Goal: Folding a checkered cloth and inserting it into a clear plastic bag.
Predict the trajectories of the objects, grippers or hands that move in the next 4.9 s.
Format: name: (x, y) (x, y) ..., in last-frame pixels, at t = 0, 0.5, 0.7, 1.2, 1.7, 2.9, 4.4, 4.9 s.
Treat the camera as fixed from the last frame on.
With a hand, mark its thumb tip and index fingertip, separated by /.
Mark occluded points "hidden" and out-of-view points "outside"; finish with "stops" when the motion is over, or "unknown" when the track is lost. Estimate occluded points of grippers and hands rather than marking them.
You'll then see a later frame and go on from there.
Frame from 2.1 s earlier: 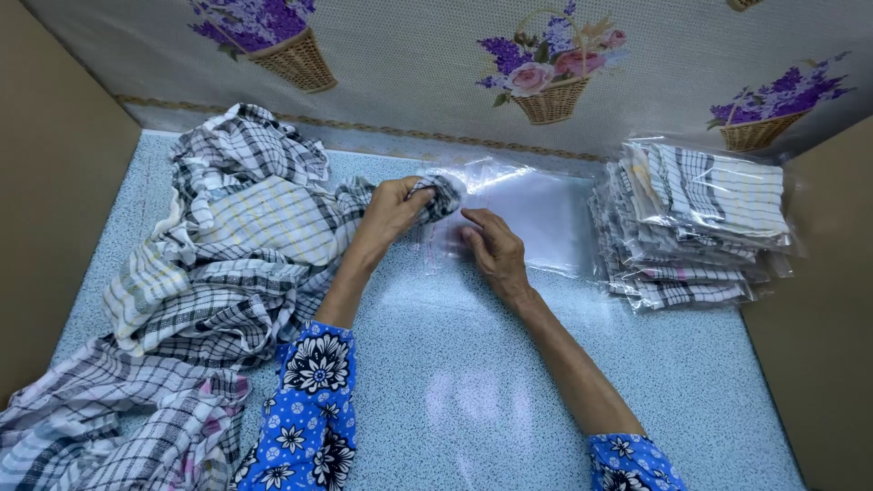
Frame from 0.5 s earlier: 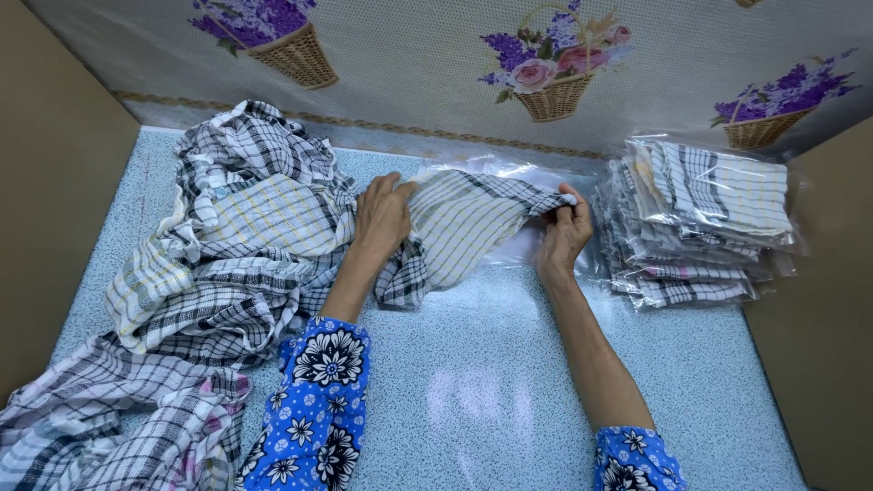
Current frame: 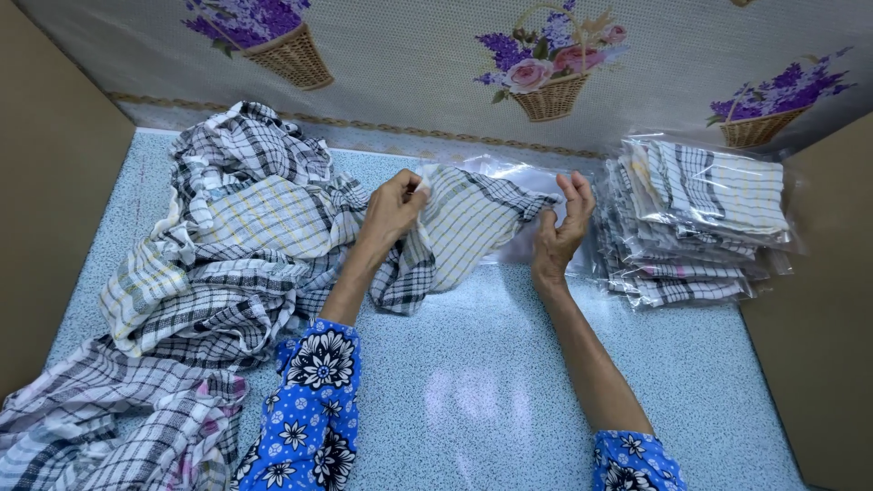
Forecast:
white checkered cloth with yellow stripes and dark borders: (460, 229) (461, 253) (469, 259) (467, 265) (471, 254) (472, 243) (462, 249) (471, 251)
left hand: (427, 198)/(427, 194) (539, 312)/(541, 310) (521, 282)/(530, 282) (501, 255)/(495, 223) (540, 315)/(566, 261) (504, 262)/(511, 239) (426, 190)/(409, 167) (513, 211)/(509, 189)
right hand: (552, 209)/(558, 175) (545, 252)/(561, 218) (568, 265)/(574, 239) (527, 275)/(544, 236) (610, 243)/(608, 220) (509, 209)/(518, 184) (491, 211)/(511, 186) (493, 218)/(506, 184)

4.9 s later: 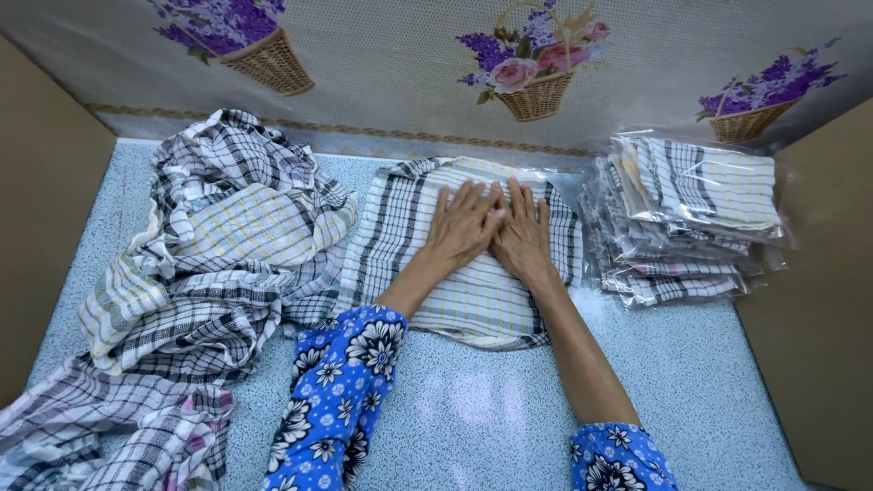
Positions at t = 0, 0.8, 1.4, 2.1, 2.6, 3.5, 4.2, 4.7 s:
white checkered cloth with yellow stripes and dark borders: (460, 255) (441, 255) (447, 241) (445, 242) (439, 256) (440, 253) (442, 249) (433, 254)
left hand: (500, 214)/(497, 192) (401, 188)/(383, 164) (408, 227)/(408, 194) (409, 199)/(399, 169) (417, 201)/(411, 165) (410, 199)/(391, 171) (391, 188)/(368, 165) (426, 206)/(418, 171)
right hand: (481, 221)/(494, 186) (420, 254)/(425, 218) (482, 205)/(489, 176) (421, 315)/(422, 316) (456, 229)/(442, 212) (397, 204)/(405, 177) (490, 197)/(506, 173) (416, 218)/(432, 189)

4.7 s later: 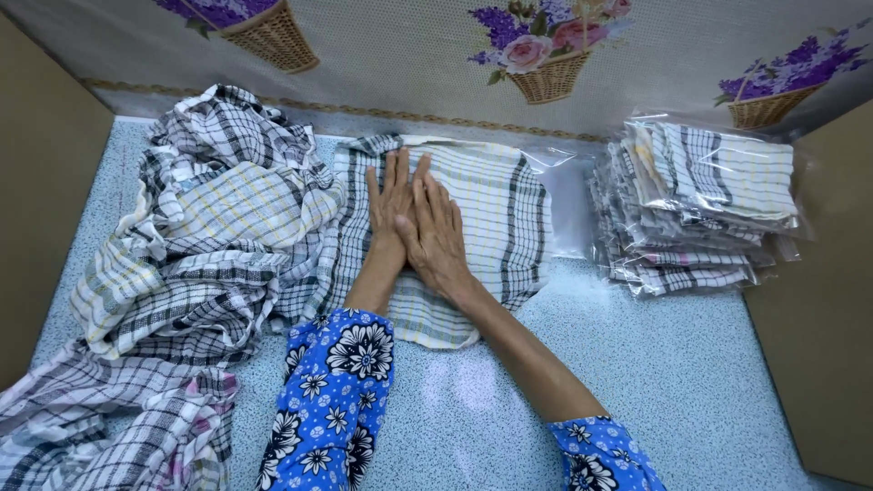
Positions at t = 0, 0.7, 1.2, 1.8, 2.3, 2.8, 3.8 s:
white checkered cloth with yellow stripes and dark borders: (439, 240) (436, 237) (443, 248) (445, 249) (450, 246) (448, 253) (457, 252)
left hand: (433, 190)/(425, 154) (514, 254)/(501, 221) (579, 381)/(580, 336) (549, 322)/(550, 317) (371, 170)/(377, 160) (413, 168)/(420, 165) (370, 156)/(381, 152)
right hand: (423, 202)/(440, 172) (506, 198)/(514, 174) (504, 192)/(516, 169) (530, 184)/(533, 161) (512, 184)/(531, 155) (440, 185)/(424, 151) (546, 177)/(553, 164)

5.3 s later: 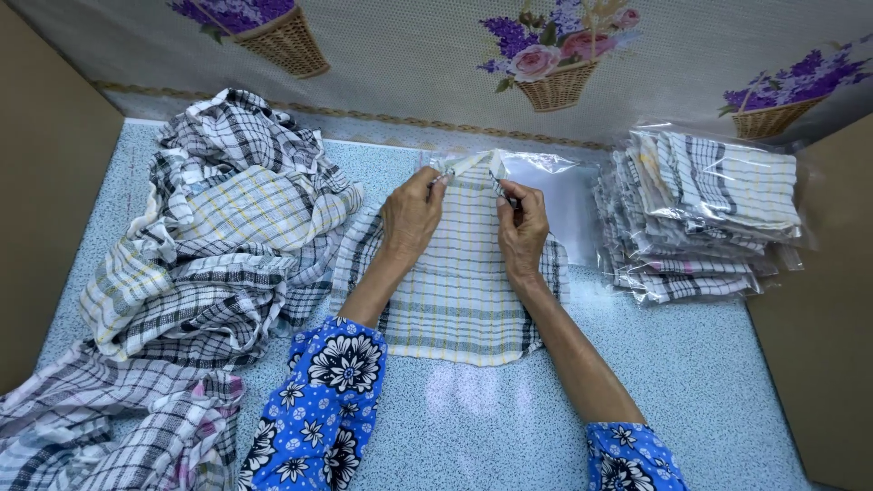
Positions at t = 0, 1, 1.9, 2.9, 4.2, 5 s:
left hand: (441, 183)/(440, 186) (463, 200)/(468, 185) (474, 209)/(476, 185) (448, 204)/(453, 191) (407, 157)/(409, 179) (369, 184)/(377, 173)
right hand: (504, 198)/(503, 182) (485, 213)/(486, 188) (490, 210)/(504, 183) (501, 205)/(515, 181) (534, 178)/(540, 161) (616, 163)/(620, 156)

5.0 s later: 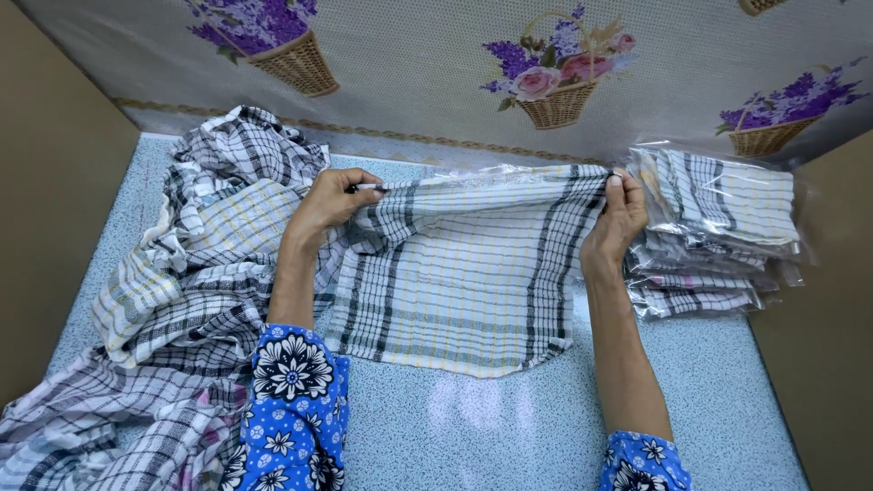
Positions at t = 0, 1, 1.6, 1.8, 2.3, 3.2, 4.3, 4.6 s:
white checkered cloth with yellow stripes and dark borders: (464, 269) (462, 289) (460, 283) (460, 283) (446, 270) (452, 263) (460, 283) (460, 284)
left hand: (375, 198)/(383, 187) (459, 227)/(468, 208) (431, 196)/(433, 201) (431, 197)/(438, 194) (343, 171)/(345, 167) (323, 166)/(325, 156) (469, 209)/(450, 196) (470, 197)/(468, 215)
right hand: (617, 180)/(622, 172) (502, 211)/(500, 204) (500, 213)/(499, 210) (497, 212)/(496, 213) (535, 209)/(535, 206) (556, 195)/(547, 189) (472, 222)/(473, 213) (474, 215)/(475, 209)

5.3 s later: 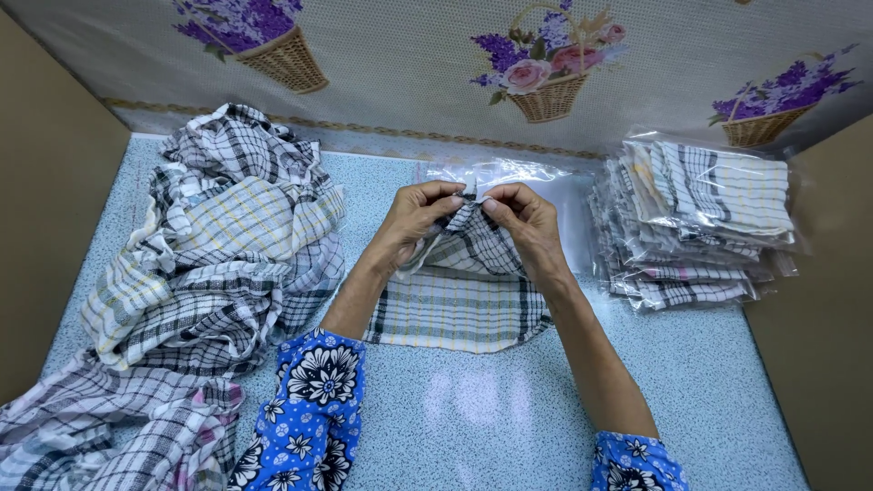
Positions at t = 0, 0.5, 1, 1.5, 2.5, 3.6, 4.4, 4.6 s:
white checkered cloth with yellow stripes and dark borders: (458, 278) (464, 278) (486, 270) (488, 248) (447, 265) (531, 230) (535, 230) (534, 218)
left hand: (462, 199)/(466, 185) (467, 217)/(482, 205) (487, 235)/(495, 202) (454, 191)/(461, 189) (472, 185)/(487, 180) (414, 204)/(426, 197) (421, 207)/(441, 201) (422, 191)/(430, 195)
right hand: (484, 200)/(484, 192) (484, 202)/(480, 193) (559, 165)/(554, 159) (581, 163)/(577, 160) (502, 204)/(524, 146) (654, 143)/(650, 146) (656, 147)/(654, 149) (666, 152)/(663, 157)

